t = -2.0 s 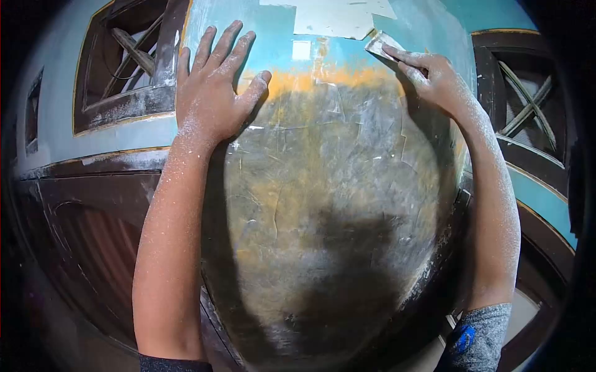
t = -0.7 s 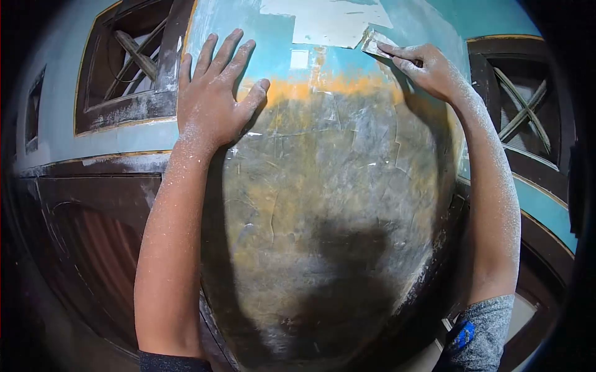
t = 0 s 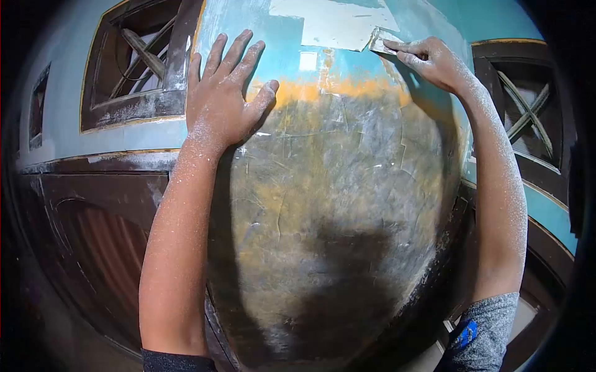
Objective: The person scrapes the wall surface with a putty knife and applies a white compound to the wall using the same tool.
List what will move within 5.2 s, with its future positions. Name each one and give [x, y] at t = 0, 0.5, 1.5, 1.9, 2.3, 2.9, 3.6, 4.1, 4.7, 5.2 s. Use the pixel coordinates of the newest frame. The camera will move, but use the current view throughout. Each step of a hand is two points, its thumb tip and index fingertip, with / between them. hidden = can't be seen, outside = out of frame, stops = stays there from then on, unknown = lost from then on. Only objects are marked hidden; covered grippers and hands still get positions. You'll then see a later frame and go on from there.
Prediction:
metal putty knife: [386, 43] [382, 49] [384, 42] [381, 51] [380, 40] [386, 64] [393, 94] [331, 81] [272, 48] [281, 46]
right hand: [399, 55]/[398, 50] [395, 66]/[391, 59] [393, 57]/[391, 52] [394, 69]/[385, 54] [385, 57]/[381, 50] [391, 91]/[388, 89] [389, 115]/[381, 106] [387, 98]/[385, 90] [384, 96]/[392, 68] [384, 96]/[392, 67]

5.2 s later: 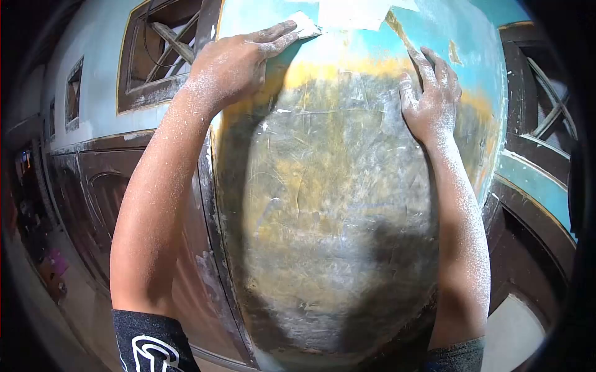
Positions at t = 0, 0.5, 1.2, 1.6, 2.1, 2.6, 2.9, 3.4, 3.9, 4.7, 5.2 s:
metal putty knife: [299, 29] [301, 28] [308, 22] [303, 25] [308, 22] [305, 20] [306, 20] [310, 17] stops
left hand: [253, 59]/[259, 52] [254, 61]/[264, 50] [257, 51]/[270, 44] [252, 50]/[269, 42] [261, 46]/[273, 36] [258, 42]/[274, 33] [258, 40]/[272, 31] [258, 28]/[271, 27] [255, 29]/[258, 32] [263, 28]/[270, 28] [259, 28]/[267, 27]
right hand: [408, 76]/[413, 47] [408, 77]/[414, 50] [408, 76]/[415, 52] [408, 76]/[416, 53] [408, 78]/[416, 53] [408, 79]/[415, 54] [408, 80]/[415, 55] [406, 81]/[414, 55] [405, 82]/[414, 57] [405, 83]/[413, 58] [433, 65]/[442, 37]

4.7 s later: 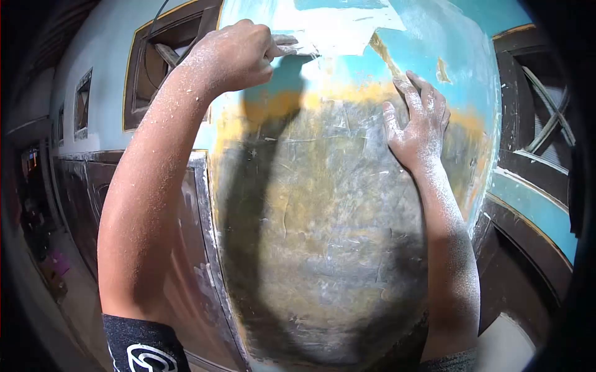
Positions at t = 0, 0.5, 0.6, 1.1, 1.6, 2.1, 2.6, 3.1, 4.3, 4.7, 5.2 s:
metal putty knife: [295, 46] [294, 47] [294, 47] [299, 46] [295, 48] [299, 43] [298, 46] [302, 44] [285, 68] [287, 107] [298, 99]
left hand: [248, 62]/[257, 59] [245, 61]/[254, 59] [246, 63]/[257, 62] [249, 74]/[259, 69] [245, 67]/[252, 66] [249, 59]/[257, 58] [253, 56]/[257, 57] [256, 60]/[266, 57] [263, 104]/[281, 73] [268, 154]/[284, 123] [281, 140]/[293, 116]
right hand: [390, 107]/[399, 81] [421, 85]/[431, 55] [421, 85]/[430, 55] unknown

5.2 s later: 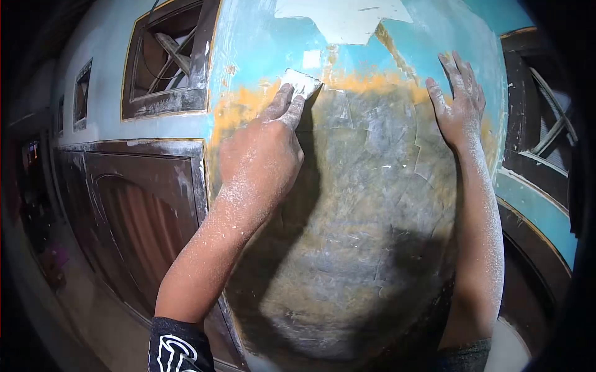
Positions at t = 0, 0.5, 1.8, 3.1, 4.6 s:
metal putty knife: [299, 87] [303, 80] [285, 72] [290, 74] [291, 80]
left hand: [281, 130]/[294, 105] [278, 130]/[285, 106] [276, 110]/[267, 101] [282, 110]/[274, 105] [283, 118]/[282, 105]

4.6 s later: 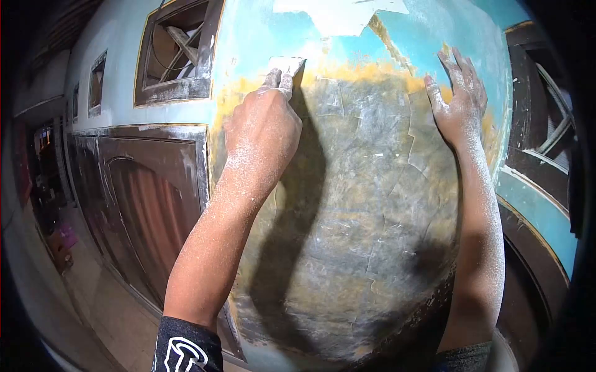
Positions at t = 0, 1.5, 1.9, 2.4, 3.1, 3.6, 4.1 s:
metal putty knife: [285, 70] [289, 57] [286, 67] [292, 50] [298, 49] [299, 53] [428, 58]
left hand: [276, 104]/[277, 94] [282, 91]/[289, 70] [277, 106]/[284, 81] [285, 89]/[291, 71] [290, 92]/[293, 84] [287, 93]/[293, 71] [414, 110]/[423, 63]

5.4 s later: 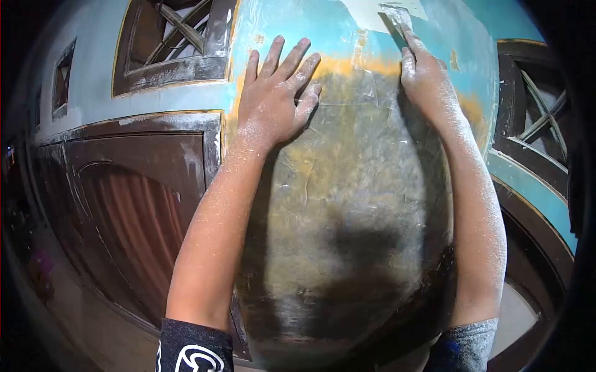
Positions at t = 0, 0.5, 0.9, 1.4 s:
metal putty knife: [399, 21] [383, 20] [381, 27] [382, 25]
right hand: [407, 52]/[405, 34] [385, 48]/[384, 37] [381, 52]/[382, 42] [381, 49]/[382, 42]

